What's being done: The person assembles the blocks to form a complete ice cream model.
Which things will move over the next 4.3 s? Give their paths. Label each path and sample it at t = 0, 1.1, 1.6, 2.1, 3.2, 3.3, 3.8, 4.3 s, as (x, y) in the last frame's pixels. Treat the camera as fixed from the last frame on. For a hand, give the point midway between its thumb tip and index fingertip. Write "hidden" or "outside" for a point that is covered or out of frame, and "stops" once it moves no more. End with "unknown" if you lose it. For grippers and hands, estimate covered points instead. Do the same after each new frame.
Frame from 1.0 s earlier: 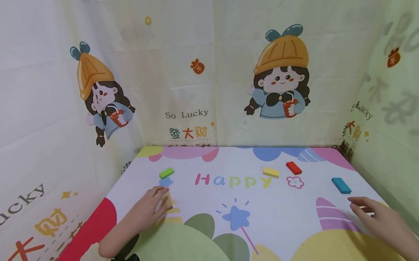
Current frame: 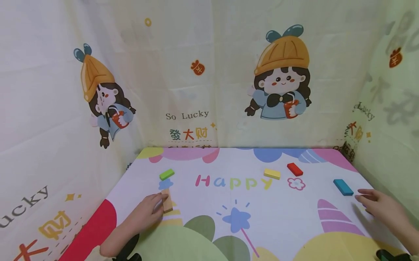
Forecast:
plain wooden block: (167, 201) (180, 206) (184, 207) (188, 207) (205, 212) (206, 213) (216, 215) (223, 217)
blue block: (343, 187) (342, 187) (341, 185) hidden (327, 189) (326, 189) (318, 191) (311, 192)
left hand: (163, 205) (177, 212) (181, 216) (183, 215) (202, 221) (204, 222) (214, 224) (222, 226)
right hand: (363, 197) (355, 188) (350, 186) unknown

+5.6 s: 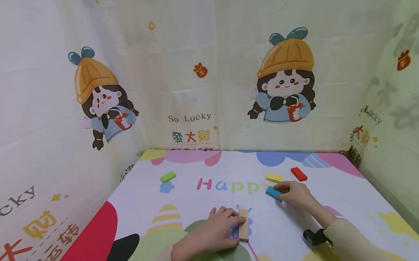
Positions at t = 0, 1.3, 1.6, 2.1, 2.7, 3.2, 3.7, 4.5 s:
blue block: (275, 194) (245, 196) (243, 199) (243, 204) stops
right hand: (277, 195) (246, 198) (244, 201) (243, 206) (246, 202) (269, 181) (280, 178) (279, 179)

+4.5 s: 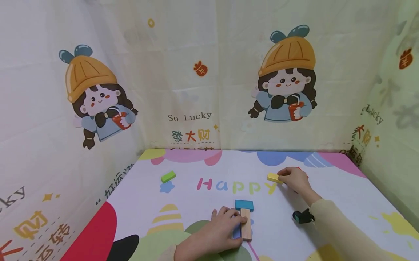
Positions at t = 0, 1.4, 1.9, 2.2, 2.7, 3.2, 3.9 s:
yellow block: (274, 178) (258, 181) (251, 185) (247, 187) (243, 193) (244, 195) (244, 197)
right hand: (280, 179) (263, 181) (256, 185) (252, 188) (247, 193) (248, 196) (251, 195)

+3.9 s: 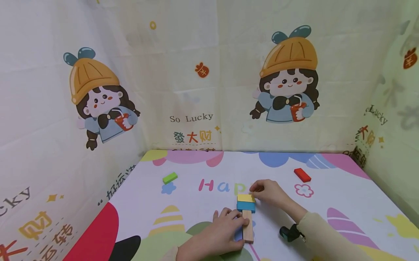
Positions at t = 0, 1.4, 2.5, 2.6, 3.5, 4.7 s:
red block: (302, 175) (303, 173) (301, 176) (300, 175) (286, 177) (264, 180)
right hand: (252, 196) (306, 177) (307, 179) (306, 179) (291, 179) (268, 182)

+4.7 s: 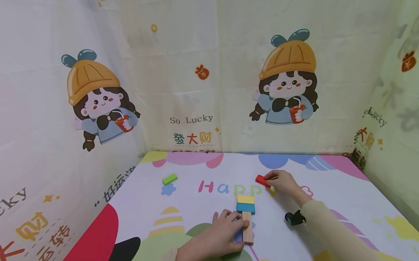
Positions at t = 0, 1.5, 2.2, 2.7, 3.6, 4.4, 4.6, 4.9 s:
red block: (263, 181) (245, 191) stops
left hand: (248, 241) (249, 240) (249, 240) (241, 235) (173, 182) (166, 180) (166, 180) (172, 179)
right hand: (267, 183) (248, 191) (248, 195) (247, 213) (246, 222) stops

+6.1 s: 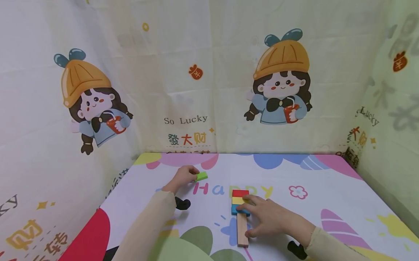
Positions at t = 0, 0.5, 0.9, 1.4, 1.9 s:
green block: (201, 176) (213, 177) (226, 179) (235, 182) (239, 186)
left hand: (197, 177) (210, 177) (223, 178) (233, 182) (237, 186)

